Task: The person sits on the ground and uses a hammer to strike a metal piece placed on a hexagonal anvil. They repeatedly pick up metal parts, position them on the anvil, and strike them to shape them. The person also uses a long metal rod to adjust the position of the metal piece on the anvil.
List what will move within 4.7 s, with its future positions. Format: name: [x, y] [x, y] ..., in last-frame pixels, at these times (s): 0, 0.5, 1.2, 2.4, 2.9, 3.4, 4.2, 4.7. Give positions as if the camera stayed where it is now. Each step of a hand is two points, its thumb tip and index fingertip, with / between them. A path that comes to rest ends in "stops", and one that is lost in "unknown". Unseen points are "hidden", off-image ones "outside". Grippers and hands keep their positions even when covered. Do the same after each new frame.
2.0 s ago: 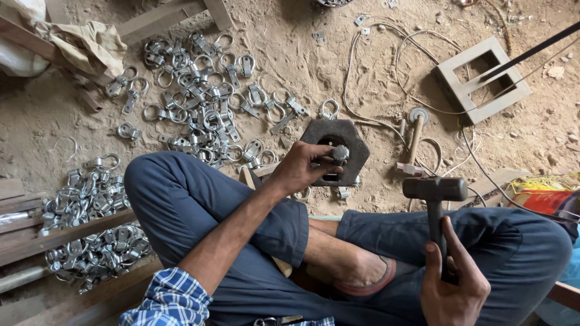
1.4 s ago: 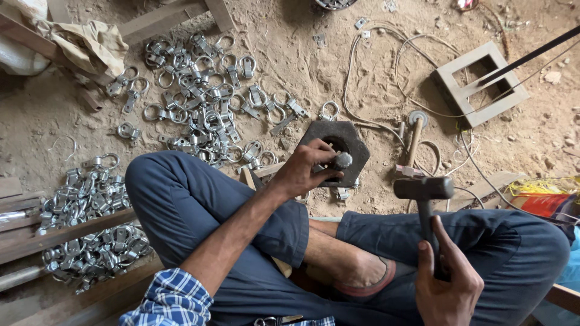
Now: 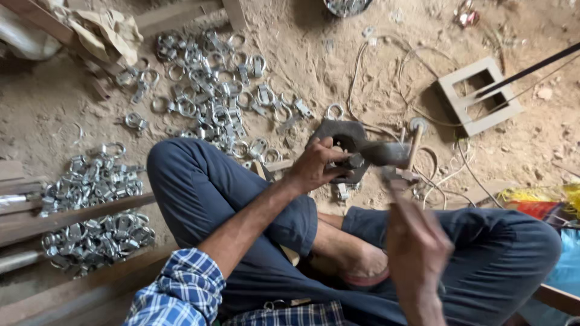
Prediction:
dark metal hammer: [391, 174] [378, 190] [405, 194] [412, 214] [406, 217] [416, 217] [422, 214] [421, 216]
steel punch rod: [352, 162] [355, 169] [351, 173] [347, 178] [336, 173] [326, 185] hidden hidden
left hand: [351, 176]/[355, 159] [354, 183]/[352, 163] [348, 188]/[349, 167] [365, 195]/[371, 164] [348, 156]/[343, 181] [298, 129]/[310, 164] [414, 180]/[401, 188] [357, 203]/[346, 228]
right hand: [406, 198]/[407, 183] [389, 220]/[388, 198] [419, 229]/[419, 199] [405, 253]/[426, 222] [402, 249]/[417, 226] [406, 247]/[424, 226] [414, 245]/[432, 225] [412, 248]/[430, 227]

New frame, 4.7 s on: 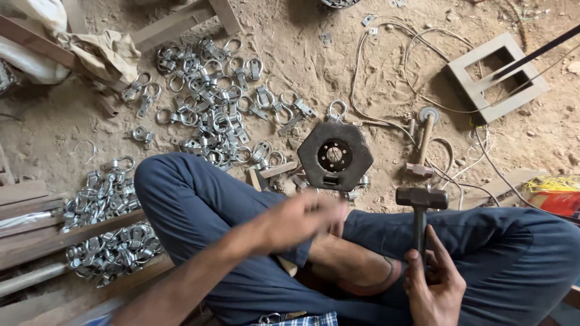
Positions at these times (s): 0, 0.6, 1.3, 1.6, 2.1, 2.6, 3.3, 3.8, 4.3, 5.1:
dark metal hammer: [420, 219] [418, 217] [412, 216] [411, 216] [409, 217] [409, 214] [350, 185] [354, 182] [396, 185] [367, 161]
steel punch rod: hidden [300, 297] [259, 303] stops
small metal plate with hole: [332, 179] [332, 179] [330, 173] [334, 172] [332, 168] [334, 170] [333, 179] [332, 179] [336, 171] [342, 161]
left hand: [343, 211]/[334, 237] [305, 318]/[315, 303] [340, 171]/[337, 158] [337, 177]/[340, 161] [337, 178]/[337, 169] [341, 175]/[341, 162] [331, 192]/[332, 137] [331, 193]/[331, 136] [326, 181]/[333, 163] [347, 184]/[344, 158]
right hand: [411, 253]/[431, 230] [410, 251]/[431, 228] [405, 250]/[425, 226] [404, 249]/[423, 225] [403, 248]/[420, 225] [403, 246]/[420, 221] [362, 216]/[359, 188] [366, 216]/[365, 192] [400, 223]/[411, 193] [380, 192]/[379, 166]

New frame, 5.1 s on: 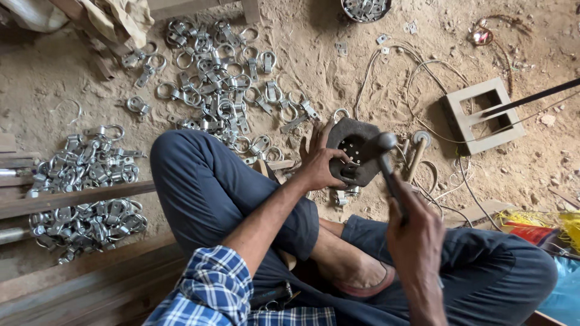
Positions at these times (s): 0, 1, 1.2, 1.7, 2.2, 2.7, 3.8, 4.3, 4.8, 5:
dark metal hammer: [385, 168] [393, 173] [454, 158] [446, 159] [421, 157] [417, 170] [407, 203] [396, 113] [392, 118] [381, 137]
small metal plate with hole: [350, 166] [351, 171] [347, 169] [346, 169] [345, 168] [344, 171] [351, 131] [352, 131] [352, 134] [353, 138]
left hand: [348, 189]/[348, 164] [343, 194]/[343, 168] [343, 194]/[342, 168] [343, 193]/[342, 167] [338, 192]/[342, 167] [339, 194]/[342, 166] [344, 154]/[349, 121] stops
right hand: [393, 200]/[396, 175] [401, 205]/[403, 175] [439, 206]/[462, 181] [427, 204]/[443, 183] [414, 208]/[425, 176] [408, 212]/[420, 185] [408, 233]/[419, 208] [411, 136]/[406, 116] [399, 137]/[398, 117] [386, 160]/[384, 138]

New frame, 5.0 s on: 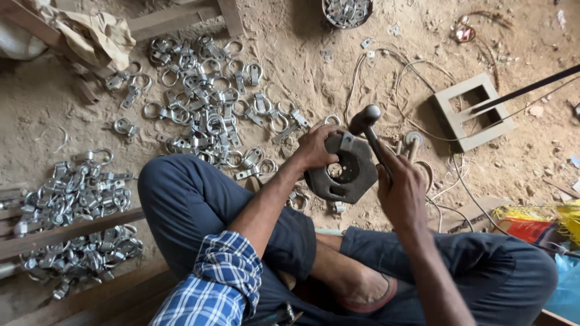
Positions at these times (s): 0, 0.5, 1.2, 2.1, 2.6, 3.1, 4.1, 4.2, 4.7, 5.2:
dark metal hammer: [373, 141] [372, 148] [380, 194] [377, 193] [405, 149] [365, 167] [373, 171] stops
small metal plate with hole: [346, 141] [348, 139] [333, 100] [339, 135] [342, 141] [340, 139] [361, 183] stops
left hand: [335, 159]/[341, 129] [336, 161]/[340, 128] [336, 104]/[337, 100] [342, 145]/[346, 133] [332, 162]/[342, 132] [340, 166]/[344, 131] [361, 191]/[365, 183] [364, 189]/[368, 181] stops
right hand: [380, 164]/[377, 142] [374, 174]/[375, 149] [375, 219]/[387, 195] [370, 219]/[377, 196] [397, 187]/[406, 161] [367, 191]/[372, 162] [353, 198]/[364, 176] [354, 196]/[362, 184] [358, 192]/[362, 187] [355, 191]/[360, 189]

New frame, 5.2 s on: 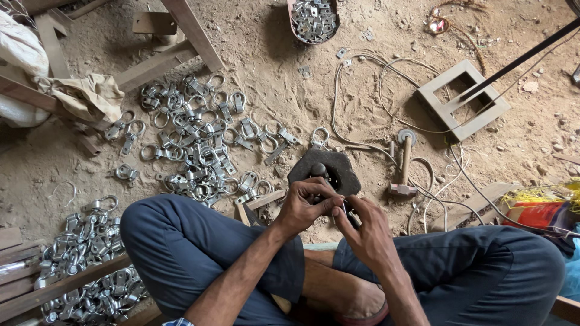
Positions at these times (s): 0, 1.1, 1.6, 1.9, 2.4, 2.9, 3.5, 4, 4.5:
dark metal hammer: [335, 195] [335, 195] [329, 199] [329, 199] [329, 198] [332, 193] [332, 193] [340, 184] [374, 207]
small metal plate with hole: [343, 205] [340, 198] [318, 171] [321, 173] [319, 171] [278, 166] hidden hidden hidden
left hand: [339, 204]/[341, 200] [336, 212]/[349, 195] [323, 181]/[324, 168] [325, 184]/[323, 168] [325, 183]/[321, 167] [275, 162]/[280, 159] [267, 12]/[252, 30] [311, 169]/[296, 139] [295, 167]/[288, 152]
right hand: [335, 211]/[343, 207] [344, 206]/[338, 214] [346, 198]/[341, 198] [343, 199]/[341, 197] [360, 213]/[347, 204] [360, 218]/[343, 213] [357, 223]/[341, 217] [360, 216]/[344, 210] [575, 262]/[574, 247]

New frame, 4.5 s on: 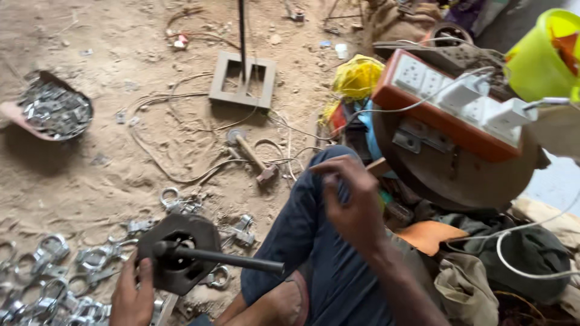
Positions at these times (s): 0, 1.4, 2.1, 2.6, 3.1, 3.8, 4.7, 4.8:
left hand: [147, 261]/[135, 251] [200, 261]/[185, 242] [197, 254]/[186, 235] [197, 255]/[185, 237] [197, 258]/[185, 238] [198, 260]/[186, 242] [200, 254]/[187, 238] [200, 255]/[187, 237]
right hand: [328, 175]/[317, 167] [194, 253]/[199, 250] [201, 242]/[198, 235] [202, 234]/[202, 232] [199, 240]/[200, 233] [197, 243]/[197, 237] stops

